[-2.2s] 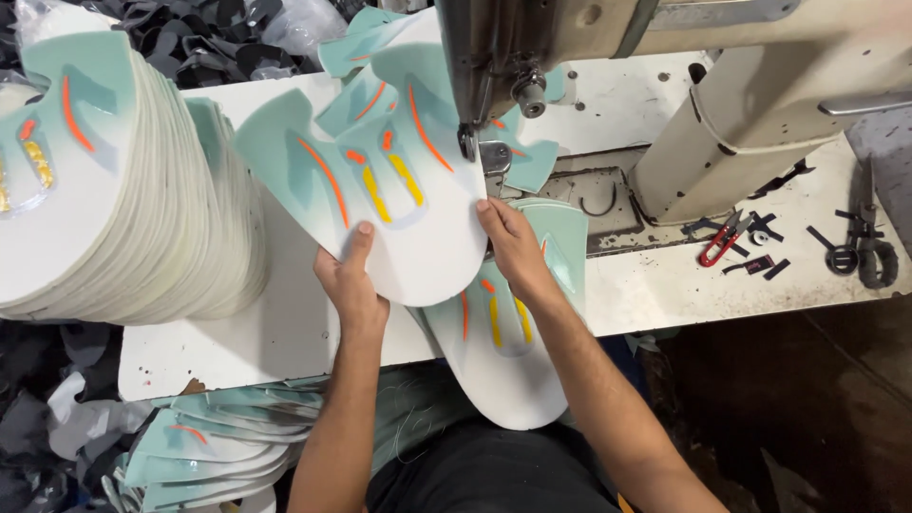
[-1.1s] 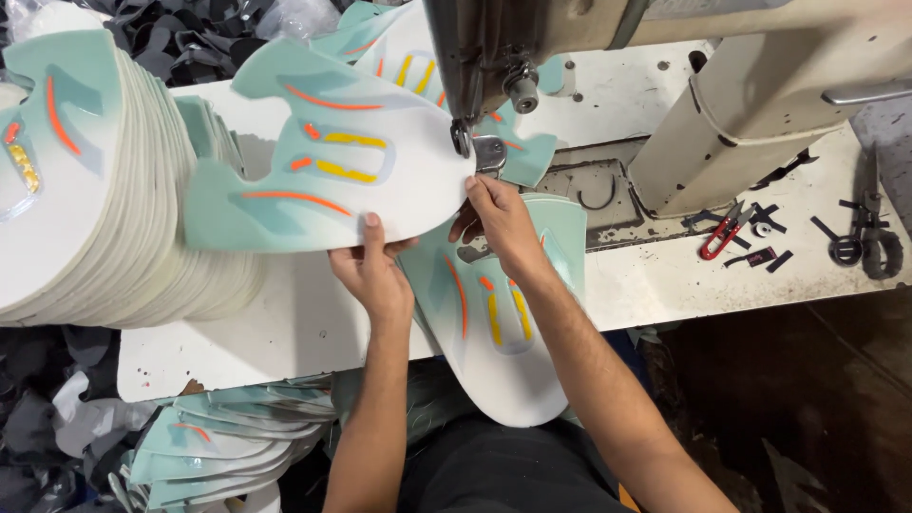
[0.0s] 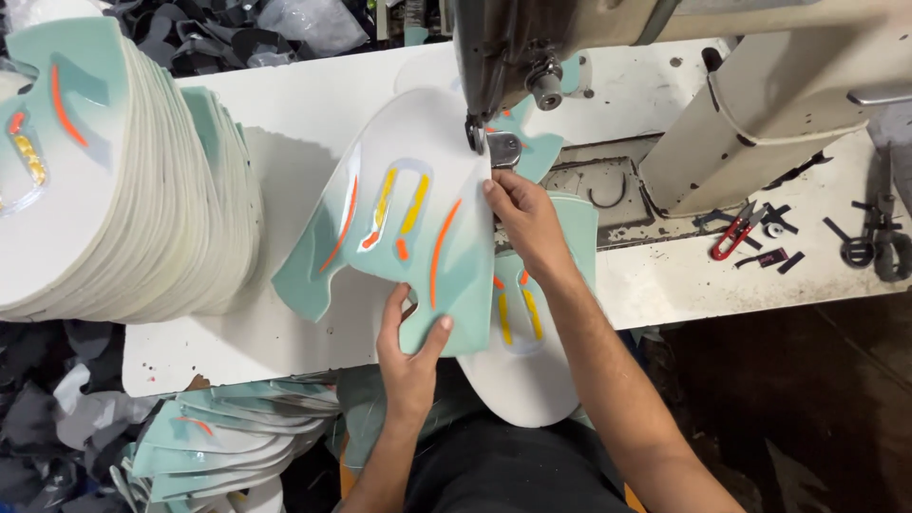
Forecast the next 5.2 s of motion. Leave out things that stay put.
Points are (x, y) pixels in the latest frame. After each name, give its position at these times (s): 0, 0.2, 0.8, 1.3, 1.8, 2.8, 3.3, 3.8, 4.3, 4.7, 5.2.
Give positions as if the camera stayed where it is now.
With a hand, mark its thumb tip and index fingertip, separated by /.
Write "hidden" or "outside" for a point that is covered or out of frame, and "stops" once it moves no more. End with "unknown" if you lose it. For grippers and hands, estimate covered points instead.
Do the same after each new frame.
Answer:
mint and white shoe upper: (402, 211) (405, 196) (402, 147) (399, 105) (414, 94) (424, 106) (424, 106) (424, 106) (424, 106) (434, 68) (427, 54)
mint and white shoe upper: (520, 319) (520, 319) (520, 319) (520, 319) (520, 319) (448, 314) (419, 312) (421, 272) (420, 272) (433, 283) (416, 272)
left hand: (448, 318)/(413, 283) (461, 299)/(425, 267) (454, 213)/(416, 191) (447, 152)/(412, 137) (422, 140)/(411, 128) (438, 394)/(419, 358) (414, 393)/(401, 364) (413, 343)/(405, 320) (419, 323)/(410, 318) (430, 334)/(416, 324) (411, 332)/(389, 313)
right hand: (487, 183)/(472, 185) (489, 180)/(478, 190) (487, 192)/(488, 206) (501, 180)/(496, 185) (754, 130)/(837, 98) (529, 211)/(511, 211) (476, 167)/(459, 190) (813, 117)/(862, 77) (560, 84)/(557, 92) (473, 124)/(471, 112) (490, 246)/(487, 249)

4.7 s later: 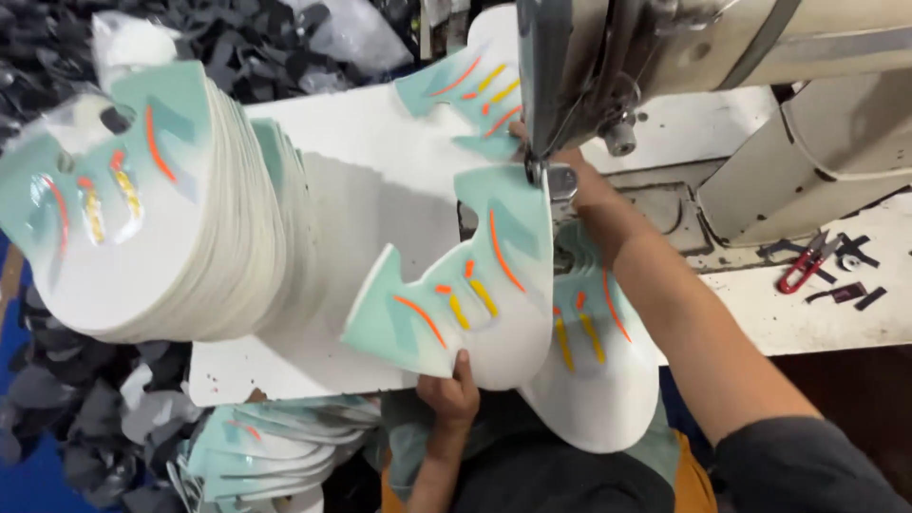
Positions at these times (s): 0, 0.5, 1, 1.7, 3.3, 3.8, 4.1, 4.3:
mint and white shoe upper: (484, 88) (479, 113) stops
mint and white shoe upper: (470, 301) (454, 290) (439, 243) (426, 167) (413, 217) (387, 192) (394, 148) (436, 261)
left hand: (464, 351)/(450, 340) (446, 349)/(424, 328) (424, 292)/(412, 268) (414, 210)/(399, 194) (491, 258)/(500, 253) (467, 239)/(474, 227) (398, 226)/(385, 208) (401, 308)/(368, 291)
right hand: (512, 138)/(510, 125) (532, 267)/(526, 268) (525, 205)/(517, 226) (527, 205)/(507, 233) outside unknown

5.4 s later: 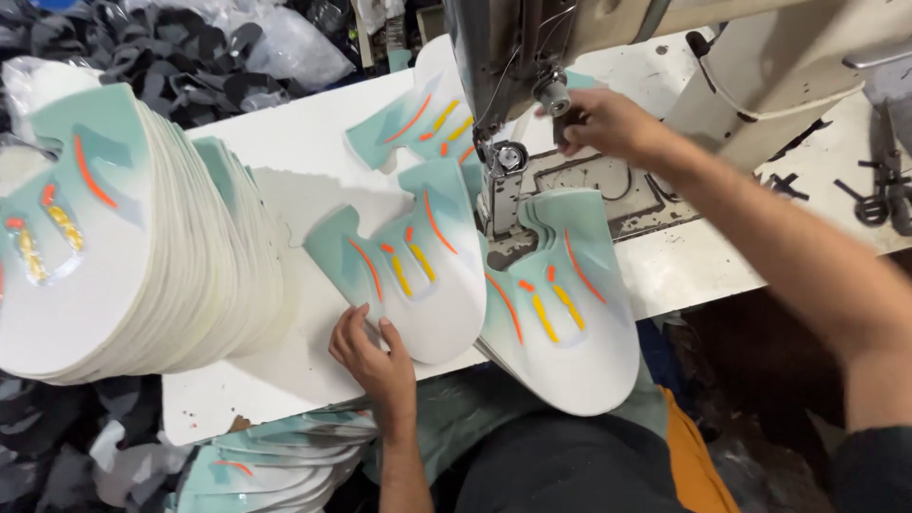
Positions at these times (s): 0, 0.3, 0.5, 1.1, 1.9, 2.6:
right hand: (563, 133)/(541, 114) (535, 142)/(534, 126) (537, 142)/(521, 131) (530, 121)/(531, 140) (519, 127)/(528, 153) (626, 231)/(643, 222)

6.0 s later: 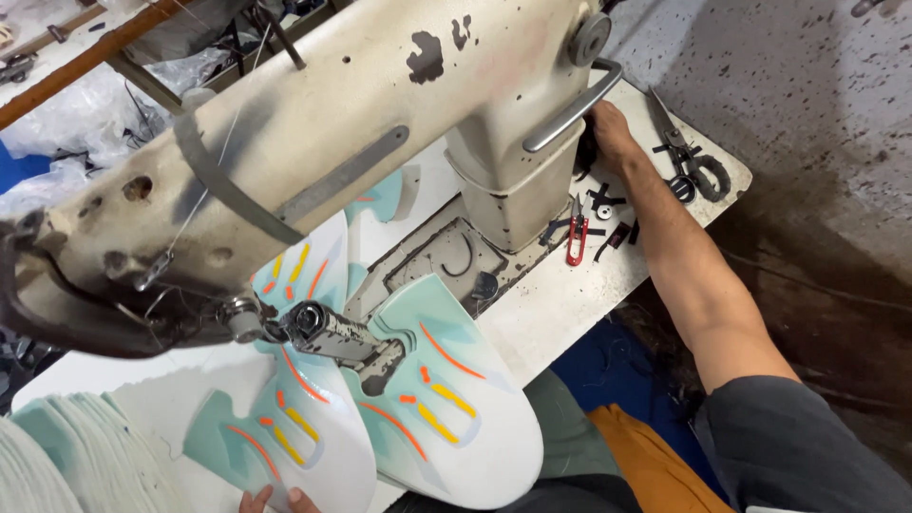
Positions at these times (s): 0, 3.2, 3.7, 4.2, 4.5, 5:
right hand: (587, 94)/(569, 104) (608, 123)/(583, 126) (608, 115)/(590, 114) (591, 104)/(591, 116) (602, 119)/(580, 126) (605, 121)/(595, 117)

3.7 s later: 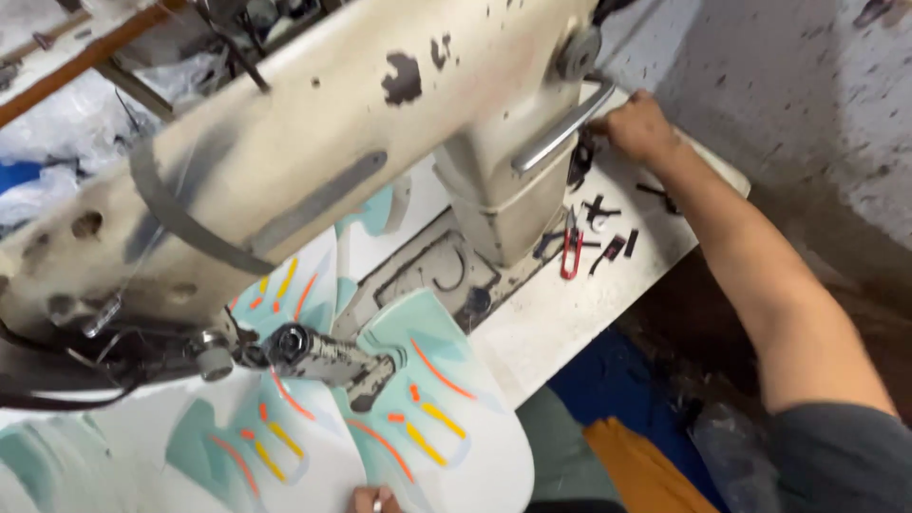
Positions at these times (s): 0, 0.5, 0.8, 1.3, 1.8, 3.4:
left hand: (379, 482)/(377, 499) (389, 487)/(383, 506) (394, 491)/(387, 503) (398, 497)/(392, 509) (398, 499)/(391, 510) (402, 505)/outside
right hand: (606, 128)/(589, 127) (590, 117)/(590, 129) (600, 132)/(578, 139) (604, 134)/(594, 130) (585, 122)/(580, 124) (608, 128)/(604, 125)

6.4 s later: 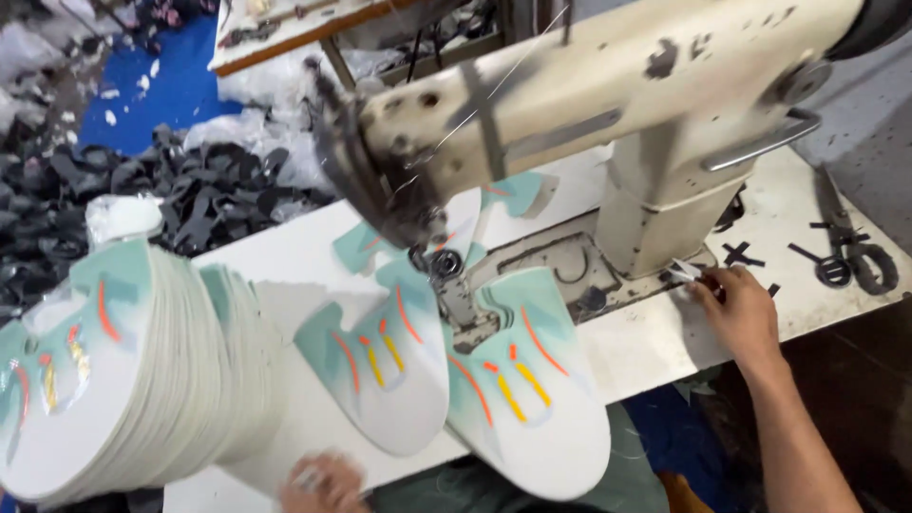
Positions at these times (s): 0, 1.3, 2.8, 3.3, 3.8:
red thread snips: (701, 279) (626, 338) stops
small bobbin with white thread: hidden (477, 439) (472, 398) (476, 397) (477, 375)
right hand: (701, 280)/(712, 271) (481, 443)/(474, 427) (477, 404)/(474, 391) (479, 404)/(476, 389) (481, 385)/(479, 371)

